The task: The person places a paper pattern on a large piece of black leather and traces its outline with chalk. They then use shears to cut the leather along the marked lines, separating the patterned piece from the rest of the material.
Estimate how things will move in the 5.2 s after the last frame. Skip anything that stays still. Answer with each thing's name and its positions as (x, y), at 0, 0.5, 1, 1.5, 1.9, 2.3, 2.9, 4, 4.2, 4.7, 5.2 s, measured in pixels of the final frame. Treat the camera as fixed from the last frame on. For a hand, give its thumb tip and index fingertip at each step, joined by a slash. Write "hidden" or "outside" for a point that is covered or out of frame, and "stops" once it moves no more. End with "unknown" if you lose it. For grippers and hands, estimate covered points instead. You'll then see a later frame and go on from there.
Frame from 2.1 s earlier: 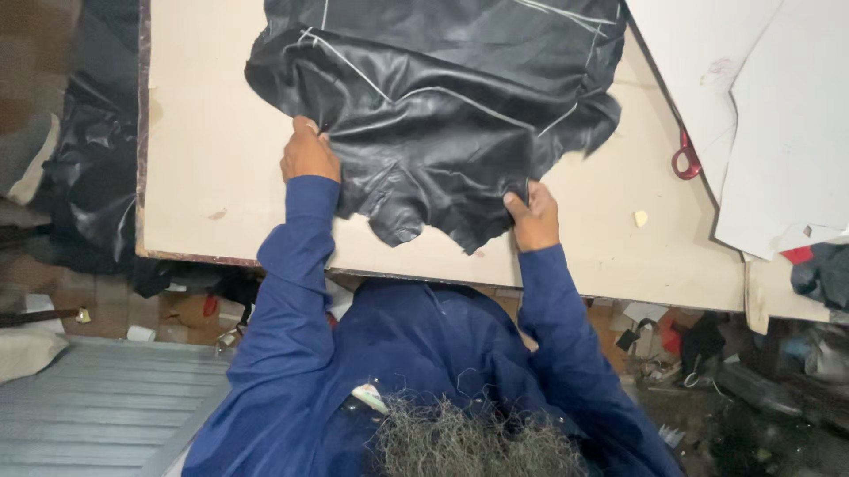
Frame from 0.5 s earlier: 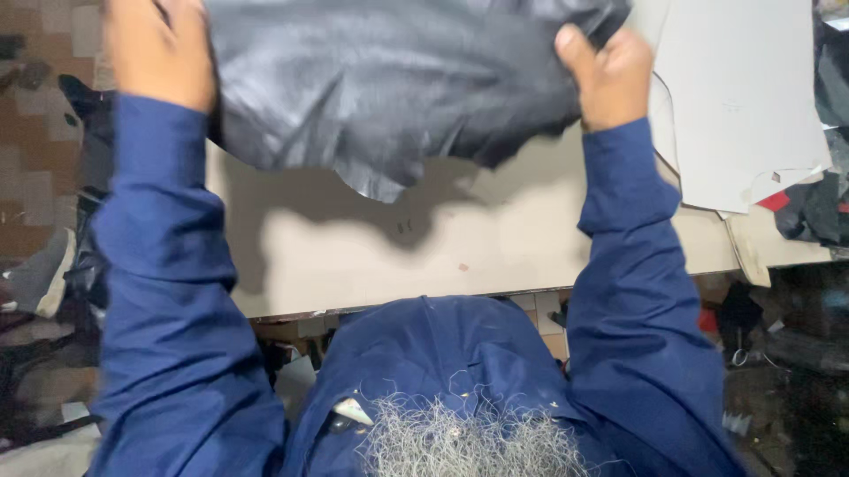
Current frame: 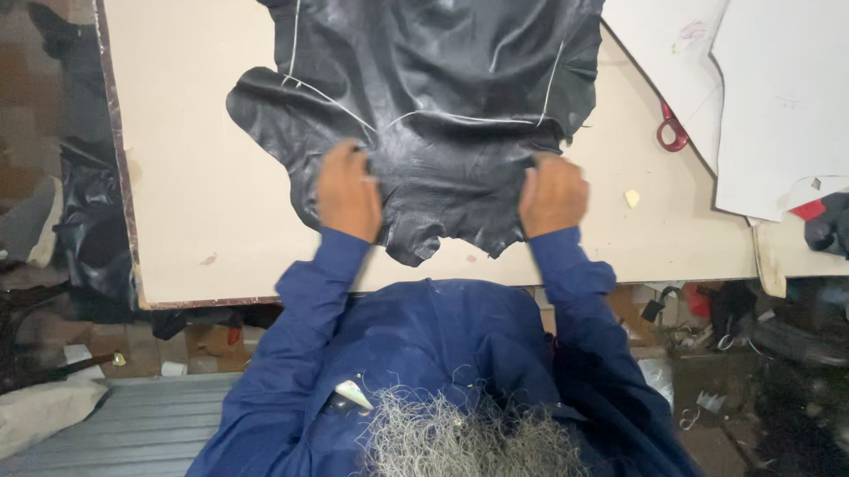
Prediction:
black leather hide with chalk lines: (424, 86) (467, 75) stops
white bodice-shaped paper pattern: (789, 93) (789, 93) (789, 93) (789, 93) (789, 93) (792, 100) (770, 186) (563, 300) (559, 293) (564, 292) (637, 320)
left hand: (375, 185)/(365, 150) (386, 187)/(344, 139) (416, 211)/(394, 147) (367, 186)/(324, 144) (413, 176)/(364, 125) (546, 226)/(523, 154) (441, 203)/(446, 153) (503, 230)/(521, 189) (502, 228)/(524, 186) (499, 220)/(523, 180) (494, 206)/(516, 165)
right hand: (516, 178)/(525, 160) (471, 170)/(492, 120) (381, 209)/(380, 165) (476, 179)/(493, 132) (598, 198)/(604, 184) (736, 211)/(726, 209) (704, 298)/(700, 293) (544, 445)/(546, 438) (548, 444)/(552, 438) (548, 436)/(554, 426) (630, 447)/(633, 417)

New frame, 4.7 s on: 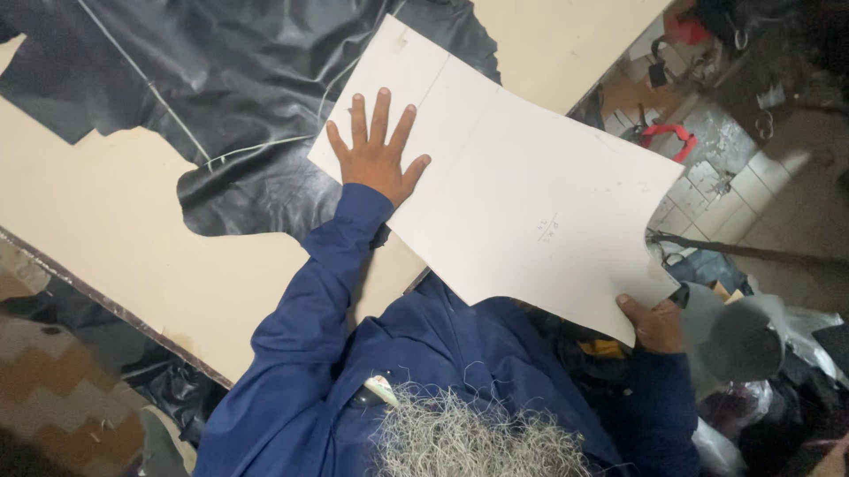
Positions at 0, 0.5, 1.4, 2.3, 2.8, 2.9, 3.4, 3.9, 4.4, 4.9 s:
black leather hide with chalk lines: (245, 66) (245, 66) (269, 46) (204, 223) (201, 218) (200, 222) (229, 224) (144, 158) (346, 71) (355, 70)
white bodice-shaped paper pattern: (504, 192) (537, 182) outside outside stops
left hand: (423, 160)/(409, 107) (408, 152)/(393, 99) (337, 195)/(326, 172) outside/(220, 476) (284, 440)/(280, 433) (276, 458)/(262, 447) (320, 420)/(299, 414) (185, 392)/(160, 391) (181, 199)/(148, 179) (206, 188)/(198, 181)
right hand: (624, 298)/(624, 284) (692, 266)/(679, 233) (776, 169)/(784, 131) (441, 95)/(431, 71) (405, 16)/(365, 9) outside outside outside (598, 99)/(601, 90) (481, 194)/(470, 186)

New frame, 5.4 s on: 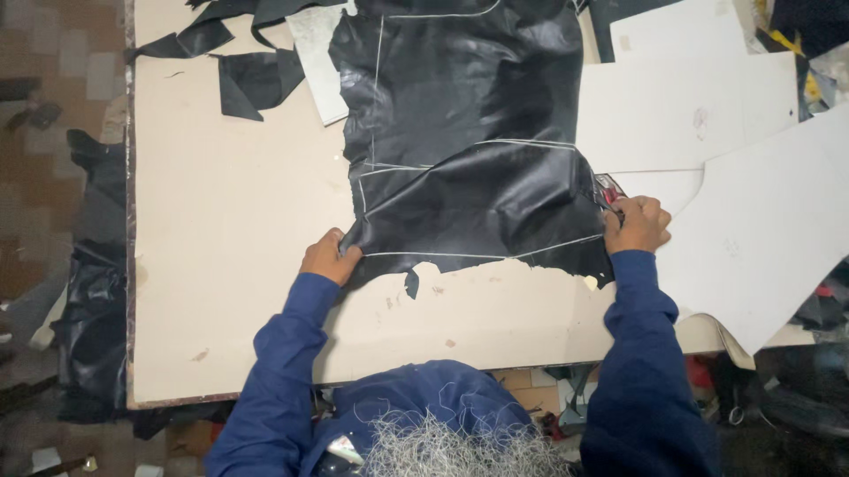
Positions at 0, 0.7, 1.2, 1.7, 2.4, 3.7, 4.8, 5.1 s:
black leather hide with chalk lines: (471, 146) (419, 166) (377, 183) (369, 201) (341, 194) (316, 209) (380, 197) (375, 200)
red-handled shears: (608, 192) (608, 192) (608, 192) (608, 192) (608, 192) (585, 187) (514, 421) (511, 414)

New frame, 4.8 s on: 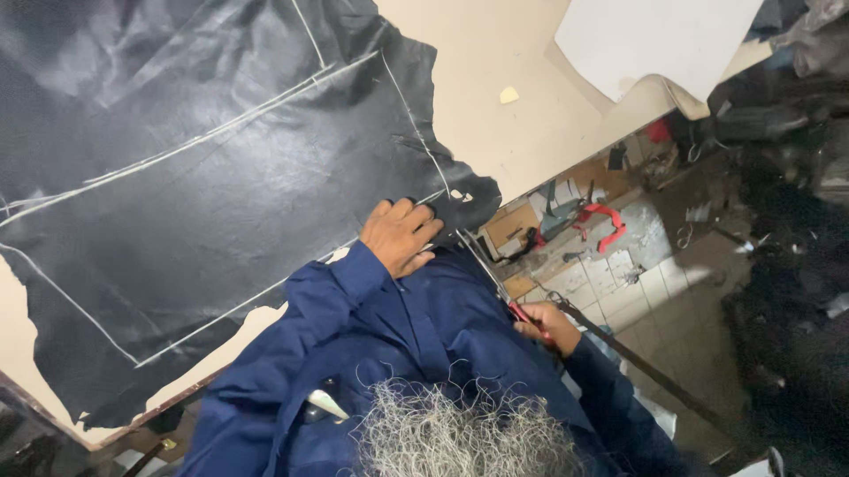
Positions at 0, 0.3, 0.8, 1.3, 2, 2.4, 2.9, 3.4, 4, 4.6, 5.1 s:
black leather hide with chalk lines: (212, 146) (209, 152) (199, 147) (194, 144) (193, 157) stops
red-handled shears: (504, 294) (498, 293) (483, 260) (471, 237) (466, 224) (468, 226) (455, 206) (450, 185) (432, 154) (423, 56) (415, 33)
left hand: (429, 259)/(440, 227) (436, 233)/(440, 222) (427, 237)/(437, 230) (431, 237)/(435, 232) (397, 177)/(409, 147) (400, 177)/(405, 141) (394, 167)/(395, 129) (388, 129)/(375, 70) (397, 134)/(373, 68) (411, 185)/(365, 133) (411, 189)/(381, 143)
right hand: (512, 327)/(513, 326) (512, 328)/(514, 331) (480, 288)/(481, 282) (465, 263)/(477, 266) (457, 248)/(470, 256) (459, 253)/(482, 268) (446, 231)/(472, 247) (442, 211)/(462, 227) (422, 184)/(458, 204) (468, 77)/(495, 70) (469, 64)/(502, 30)

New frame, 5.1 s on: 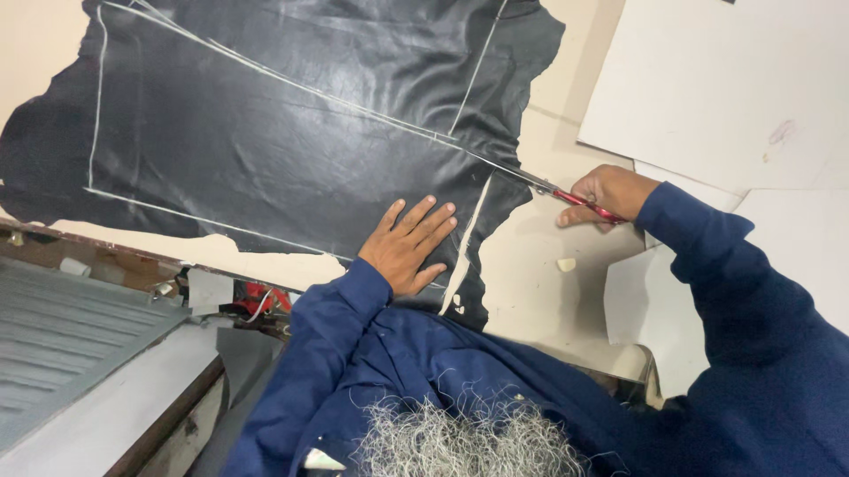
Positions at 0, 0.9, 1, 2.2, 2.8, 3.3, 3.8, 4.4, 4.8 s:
red-handled shears: (553, 191) (494, 165) (496, 165) (386, 127) (347, 107) (307, 87) (271, 73) (262, 70) (259, 75)
right hand: (556, 225)/(594, 223) (498, 202)/(538, 190) (497, 201)/(537, 189) (395, 157)/(437, 150) (348, 140)/(395, 136) (309, 121)/(356, 114) (289, 115)/(331, 102) (272, 102)/(307, 102) (263, 104)/(302, 101)

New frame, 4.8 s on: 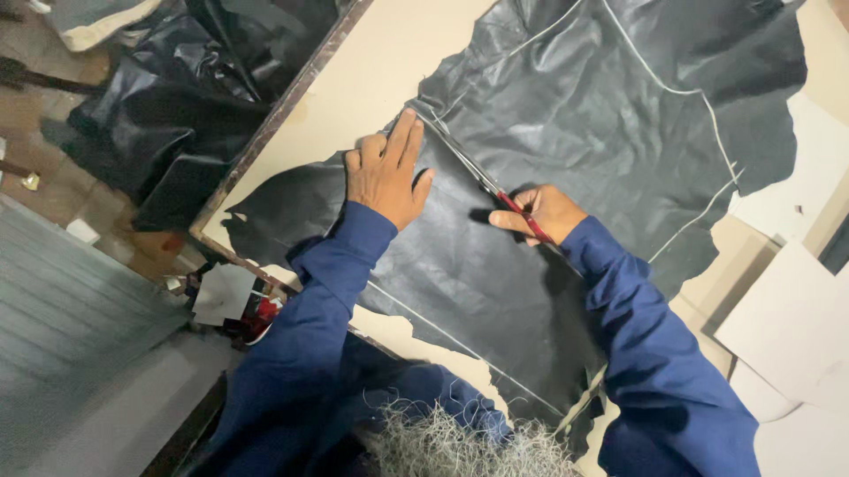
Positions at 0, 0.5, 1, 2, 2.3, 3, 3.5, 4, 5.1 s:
black leather hide with chalk lines: (557, 172) (557, 172) (557, 172) (509, 236) (513, 240) (512, 239) (513, 225) (531, 208) (534, 182)
red-handled shears: (497, 192) (485, 180) (518, 196) (568, 400) (564, 392) (547, 365) (524, 340) (506, 321) (463, 281)
left hand: (430, 172)/(416, 119) (431, 175)/(415, 123) (418, 194)/(417, 152) (516, 393)/(509, 378) (515, 388)/(512, 376) (516, 384)/(519, 377) (518, 382)/(516, 374) (528, 393)/(524, 381) (437, 286)/(436, 281)
right hand: (491, 215)/(514, 226) (476, 209)/(505, 214) (508, 235)/(535, 237) (565, 429)/(579, 428) (562, 426)/(591, 429) (542, 391)/(567, 394) (521, 363)/(540, 367) (508, 345)/(530, 354) (469, 309)/(492, 313)

